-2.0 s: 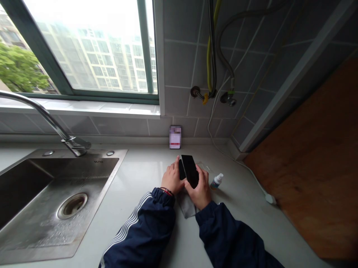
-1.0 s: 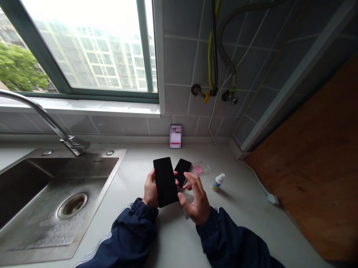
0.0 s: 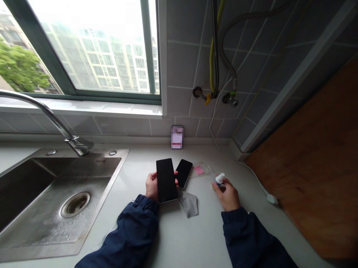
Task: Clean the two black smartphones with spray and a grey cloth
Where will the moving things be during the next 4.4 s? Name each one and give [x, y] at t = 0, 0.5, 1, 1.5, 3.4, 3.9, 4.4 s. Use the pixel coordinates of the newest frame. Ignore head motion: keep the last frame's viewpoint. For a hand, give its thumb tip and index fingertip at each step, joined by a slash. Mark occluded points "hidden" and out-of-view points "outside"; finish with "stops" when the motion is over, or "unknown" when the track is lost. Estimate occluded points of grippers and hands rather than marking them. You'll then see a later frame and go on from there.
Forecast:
small spray bottle: [219, 182] [205, 184] [195, 182] [191, 186] [189, 189] [187, 188] [205, 176]
right hand: [213, 183]/[216, 178] [206, 186]/[208, 173] [195, 180]/[194, 165] [191, 184]/[185, 175] [185, 191]/[182, 175] [183, 189]/[181, 173] [199, 173]/[201, 169]

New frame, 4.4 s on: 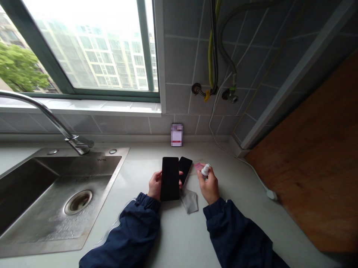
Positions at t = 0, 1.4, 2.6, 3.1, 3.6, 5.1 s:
grey cleaning cloth: [190, 201] [189, 203] [189, 200] [188, 191] [192, 190] [177, 181]
right hand: [199, 170]/[200, 166] [185, 191]/[185, 192] [191, 188]/[194, 191] [193, 181]/[197, 183] [188, 184]/[189, 180] [170, 211]/[168, 186]

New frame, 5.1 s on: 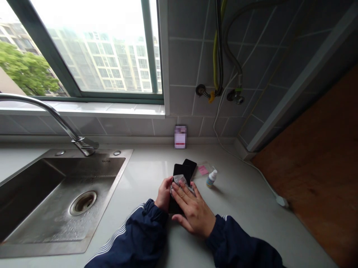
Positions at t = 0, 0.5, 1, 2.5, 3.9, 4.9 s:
large black smartphone: hidden [178, 190] [177, 188] [183, 196] [175, 186] [182, 198]
grey cleaning cloth: [181, 185] [179, 180] [183, 177] [190, 177] [182, 178] [189, 177]
right hand: [174, 216]/[172, 190] [174, 208]/[172, 184] [179, 202]/[175, 184] [184, 195]/[185, 174] [179, 205]/[177, 184] [184, 195]/[187, 175]

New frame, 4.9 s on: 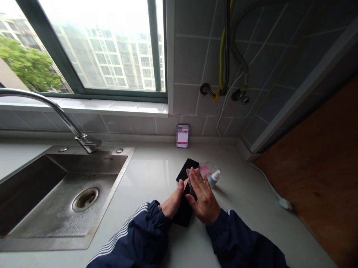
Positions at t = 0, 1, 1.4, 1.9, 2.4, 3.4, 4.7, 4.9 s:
large black smartphone: [185, 197] [181, 191] [183, 191] [179, 186] [176, 183] [179, 185] [183, 193] [182, 192]
grey cleaning cloth: [192, 177] [184, 179] [193, 175] [183, 182] [181, 188] [177, 189] [192, 176] [190, 176]
left hand: [183, 179]/[195, 172] [174, 170]/[190, 172] [174, 171]/[189, 168] [165, 167]/[183, 166] [162, 166]/[180, 166] [161, 168]/[184, 168] [176, 171]/[191, 170] [175, 170]/[190, 170]
right hand: [187, 195]/[190, 174] [181, 206]/[177, 186] [188, 193]/[189, 174] [181, 207]/[176, 190] [180, 212]/[174, 200] [175, 222]/[169, 200] [188, 195]/[187, 176] [188, 195]/[185, 178]

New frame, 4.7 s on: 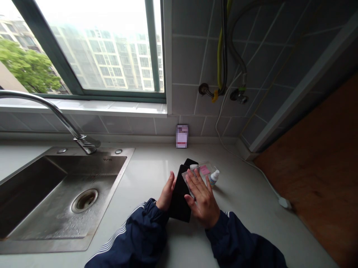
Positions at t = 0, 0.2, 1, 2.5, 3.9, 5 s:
large black smartphone: [182, 193] [181, 192] [177, 185] [181, 190] stops
grey cleaning cloth: [191, 176] [189, 176] [177, 196] [188, 178] [181, 184] [184, 182]
left hand: [175, 171]/[190, 170] [173, 170]/[189, 170] [165, 167]/[182, 165] [175, 174]/[180, 167] [168, 170]/[185, 167] [177, 173]/[185, 169]
right hand: [187, 195]/[186, 176] [187, 196]/[184, 178] [178, 232]/[171, 212] [182, 201]/[182, 180] [175, 220]/[174, 190] [178, 213]/[179, 184]

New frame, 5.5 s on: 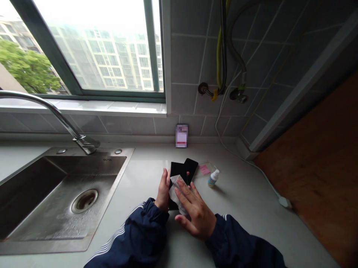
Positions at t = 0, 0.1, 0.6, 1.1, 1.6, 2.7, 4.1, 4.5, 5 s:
large black smartphone: [178, 186] [177, 186] [184, 194] [185, 196] [173, 183] [184, 196] [171, 182] [173, 184] [170, 182]
grey cleaning cloth: [178, 189] [177, 188] [186, 180] [186, 179] [173, 191] [191, 178] [174, 191] stops
left hand: [169, 167]/[182, 165] [168, 167]/[181, 165] [178, 172]/[191, 171] [177, 174]/[191, 173] [160, 166]/[174, 163] [181, 174]/[193, 171] [156, 166]/[174, 163] [157, 168]/[175, 165] [155, 168]/[176, 165]
right hand: [176, 219]/[175, 190] [177, 220]/[174, 190] [180, 205]/[183, 179] [180, 207]/[183, 179] [174, 224]/[169, 197] [185, 196]/[190, 173] [179, 212]/[172, 197] [176, 224]/[168, 202] [180, 209]/[171, 200]

